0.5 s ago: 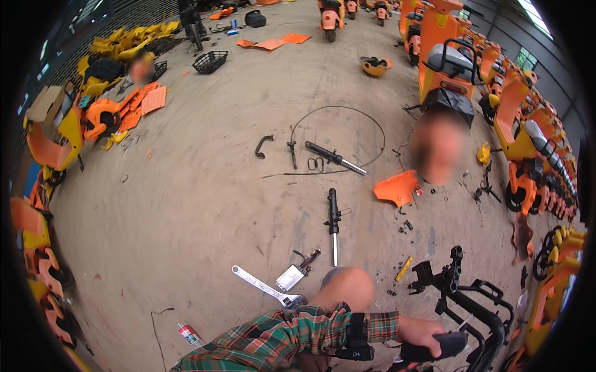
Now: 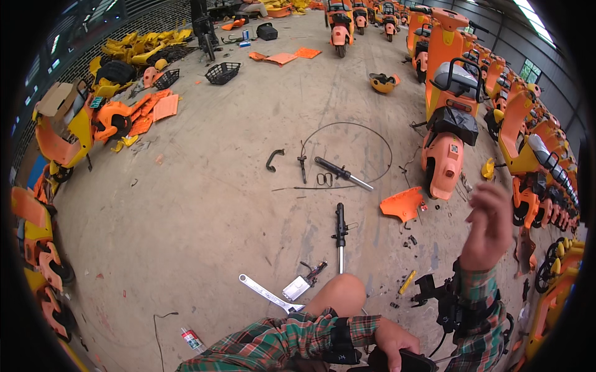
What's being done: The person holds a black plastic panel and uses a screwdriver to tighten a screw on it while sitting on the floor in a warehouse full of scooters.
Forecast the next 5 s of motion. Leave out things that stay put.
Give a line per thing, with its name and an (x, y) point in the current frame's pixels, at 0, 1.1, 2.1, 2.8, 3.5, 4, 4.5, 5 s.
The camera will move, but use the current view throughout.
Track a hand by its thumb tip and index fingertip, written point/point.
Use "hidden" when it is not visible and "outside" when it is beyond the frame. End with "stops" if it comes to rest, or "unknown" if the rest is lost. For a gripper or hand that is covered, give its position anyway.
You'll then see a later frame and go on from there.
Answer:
black oval plastic panel with metal bracket: (403, 362) (409, 367) outside outside outside outside stops
right hand: (483, 206)/(479, 192) (372, 336)/(370, 333) outside unknown

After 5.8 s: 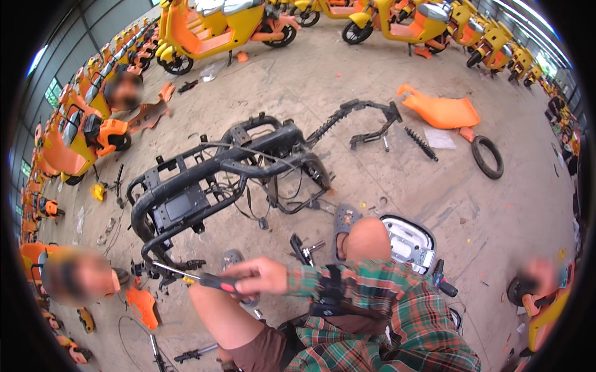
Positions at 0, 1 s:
right hand: (238, 287)/(221, 272) (376, 315)/(380, 314)

